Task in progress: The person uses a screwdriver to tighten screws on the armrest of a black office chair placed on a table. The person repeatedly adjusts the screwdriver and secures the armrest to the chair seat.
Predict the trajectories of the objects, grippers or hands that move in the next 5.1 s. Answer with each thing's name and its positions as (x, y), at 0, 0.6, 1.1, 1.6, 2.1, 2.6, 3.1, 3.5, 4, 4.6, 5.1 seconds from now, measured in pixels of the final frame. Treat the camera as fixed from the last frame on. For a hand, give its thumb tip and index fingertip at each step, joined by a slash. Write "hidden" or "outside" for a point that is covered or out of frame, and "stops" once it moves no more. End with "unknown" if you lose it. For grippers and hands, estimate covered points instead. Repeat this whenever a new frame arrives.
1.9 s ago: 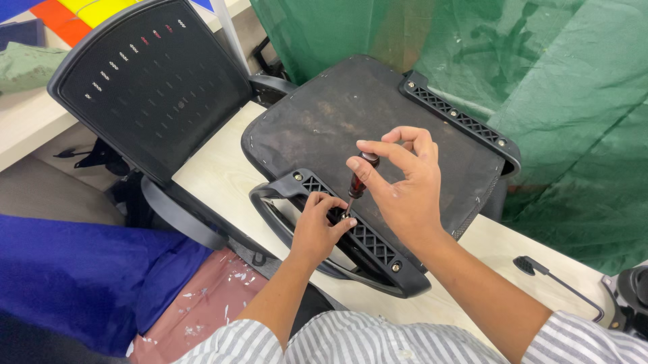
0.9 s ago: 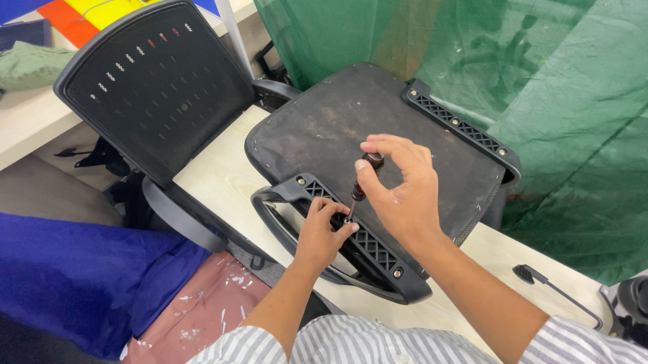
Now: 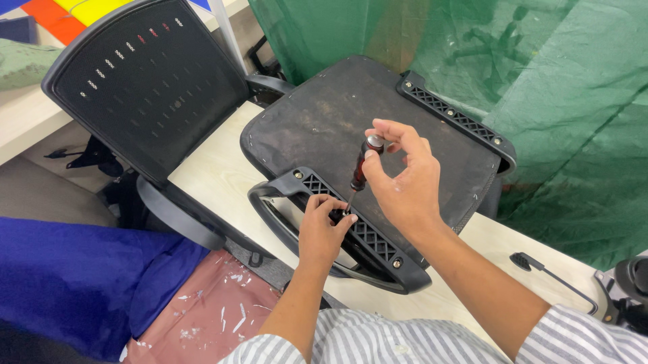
left hand: (356, 220)/(345, 209) (356, 218)/(345, 208) (356, 217)/(345, 208) (354, 217)/(344, 207) (354, 219)/(344, 209) (358, 226)/(345, 209) (363, 209)/(347, 192) (373, 191)/(363, 168) (370, 190)/(358, 171) stops
right hand: (370, 157)/(376, 127) (358, 156)/(373, 128) (372, 154)/(364, 131) (359, 155)/(370, 130) (373, 157)/(367, 134) (360, 160)/(378, 126) (364, 167)/(369, 143) (368, 162)/(373, 135) (360, 167)/(369, 137) (364, 166)/(376, 139) (364, 168)/(363, 136)

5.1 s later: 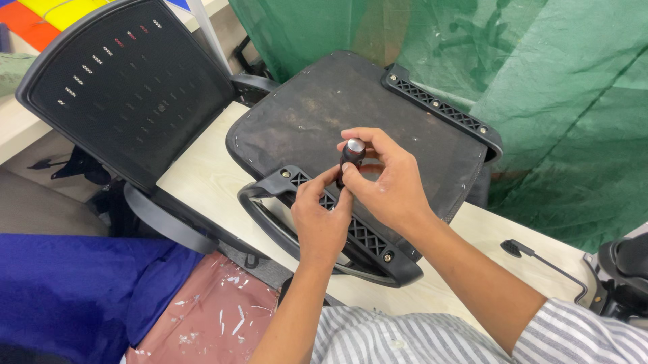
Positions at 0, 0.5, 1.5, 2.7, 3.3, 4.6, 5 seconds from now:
red and black screwdriver: (346, 170) (346, 173) (342, 176) (348, 178) (403, 198) (477, 348) outside
small metal screw: hidden hidden (334, 212) (334, 216) (328, 210) (463, 276) (525, 321)
left hand: (352, 187)/(340, 168) (352, 192)/(340, 179) (338, 217)/(330, 206) (344, 218)/(329, 211) (325, 201)/(324, 199) (458, 269)/(450, 273) (517, 313)/(512, 312)
right hand: (347, 167)/(344, 135) (338, 166)/(347, 128) (338, 162)/(344, 137) (352, 165)/(345, 137) (403, 131)/(420, 124) (462, 277)/(460, 285) (522, 318)/(518, 333)

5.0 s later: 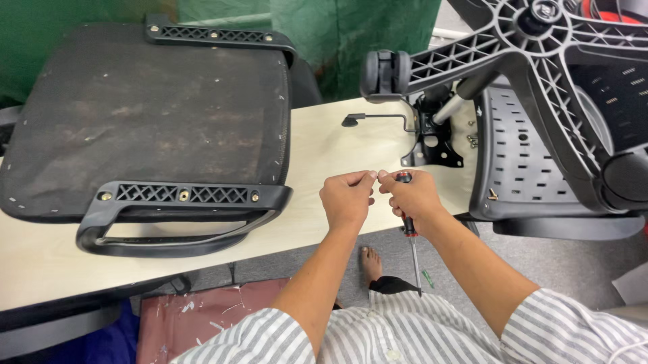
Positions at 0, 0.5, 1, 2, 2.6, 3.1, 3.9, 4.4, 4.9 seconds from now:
red and black screwdriver: (410, 229) (476, 240) (480, 251) (436, 231) (334, 204) (257, 189) (251, 156) stops
small metal screw: (377, 176) (471, 185) hidden hidden (466, 188) hidden hidden hidden hidden
left hand: (372, 174)/(371, 175) (466, 189)/(458, 182) (486, 219)/(479, 217) (454, 212)/(446, 211) (327, 224)/(320, 212) (256, 214)/(246, 201) (268, 217)/(246, 199) (264, 213)/(247, 195) (264, 212)/(248, 195)
right hand: (379, 174)/(385, 186) (473, 184)/(475, 187) (491, 205)/(496, 209) (465, 196)/(458, 195) (335, 184)/(339, 188) (251, 168)/(257, 169) (241, 142)/(243, 124) (248, 137)/(245, 121) (251, 137)/(244, 125)

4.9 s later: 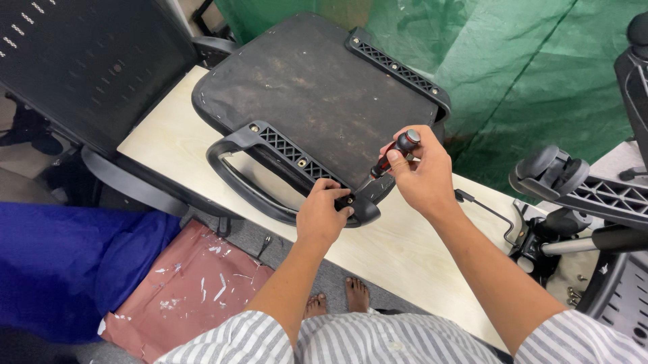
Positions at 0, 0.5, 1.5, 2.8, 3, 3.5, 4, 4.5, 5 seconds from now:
red and black screwdriver: (385, 164) (382, 163) (356, 171) (361, 180) (362, 179) (357, 161) (360, 163) (360, 166) (365, 171)
left hand: (351, 213)/(349, 191) (349, 215)/(348, 193) (350, 217)/(344, 194) (351, 218)/(345, 198) (362, 205)/(354, 188) (364, 184)/(356, 175) (361, 190)/(355, 179) (368, 187)/(359, 167) (373, 197)/(355, 174)
right hand: (394, 152)/(396, 140) (389, 151)/(391, 138) (362, 170)/(368, 167) (377, 176)/(363, 185) (376, 176)/(353, 188) (337, 177)/(350, 153) (349, 168)/(368, 157) (352, 172)/(360, 158) (366, 183)/(363, 170)

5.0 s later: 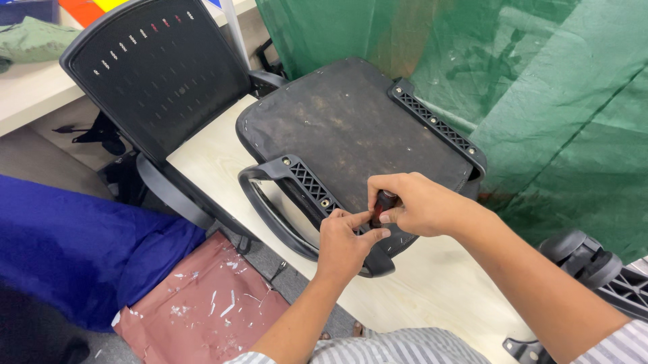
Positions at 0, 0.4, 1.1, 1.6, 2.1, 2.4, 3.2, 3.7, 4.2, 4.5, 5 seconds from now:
red and black screwdriver: (382, 209) (381, 206) (382, 208) (374, 204) (381, 207) (379, 206) (367, 208) (372, 204) (371, 209) (367, 208) (373, 211)
left hand: (387, 235)/(372, 210) (389, 228)/(365, 220) (363, 252)/(305, 219) stops
right hand: (381, 222)/(380, 209) (368, 215)/(388, 192) (381, 212)/(389, 198) (357, 206)/(371, 188) (368, 215)/(383, 193) (374, 214)/(378, 194) (352, 218)/(366, 195) (364, 211)/(367, 187) (354, 221)/(374, 201) (358, 223)/(362, 202) (352, 225)/(369, 205)

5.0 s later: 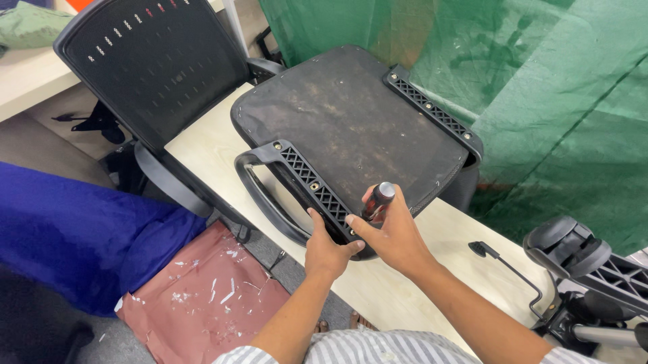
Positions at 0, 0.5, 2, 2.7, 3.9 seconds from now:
red and black screwdriver: (373, 205) (372, 206) (360, 190) (361, 184) (359, 177)
small metal screw: (352, 231) (352, 231) (342, 225) (340, 225) (336, 219)
left hand: (362, 246)/(306, 208) (361, 245)/(306, 208) (349, 236)/(329, 217) (346, 232)/(327, 221) (341, 228)/(308, 218)
right hand: (352, 219)/(368, 200) (355, 221)/(374, 205) (348, 210)/(358, 186) (346, 198)/(353, 181) (344, 190)/(354, 172)

